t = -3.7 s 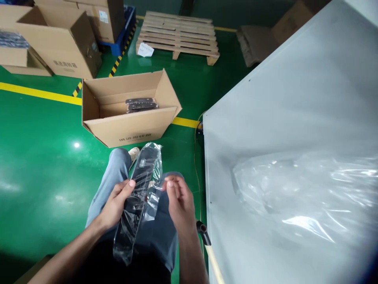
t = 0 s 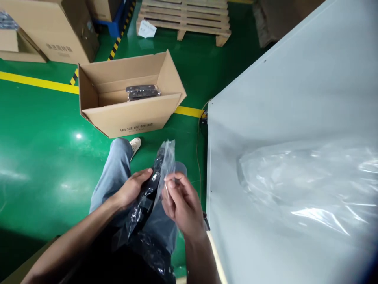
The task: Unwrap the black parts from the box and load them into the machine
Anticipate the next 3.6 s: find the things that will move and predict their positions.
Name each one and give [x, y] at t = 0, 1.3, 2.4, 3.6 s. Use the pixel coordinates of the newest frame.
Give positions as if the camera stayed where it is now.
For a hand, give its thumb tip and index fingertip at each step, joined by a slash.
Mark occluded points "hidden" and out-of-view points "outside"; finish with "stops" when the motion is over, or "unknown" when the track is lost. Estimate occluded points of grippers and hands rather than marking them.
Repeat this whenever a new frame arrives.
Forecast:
long black plastic part: [145, 201] [151, 201] [158, 206] [142, 166]
clear plastic wrapping bag: [157, 197] [167, 210] [171, 189] [163, 158]
left hand: [155, 166]/[159, 175] [148, 170]/[148, 182] [163, 185]/[158, 190] [131, 149]/[127, 157]
right hand: [169, 178]/[165, 181] [191, 195]/[187, 199] [179, 181]/[171, 179] [150, 194]/[156, 180]

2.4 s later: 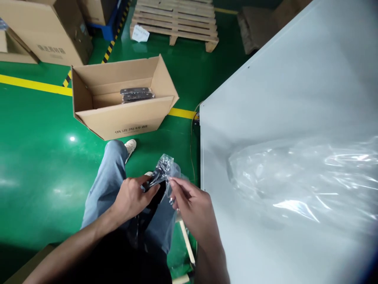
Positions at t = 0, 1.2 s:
long black plastic part: [151, 205] [135, 166]
clear plastic wrapping bag: [164, 188] [156, 157]
left hand: [156, 184]/[152, 189] [124, 150]/[120, 158]
right hand: [171, 180]/[163, 178] [143, 193]/[149, 179]

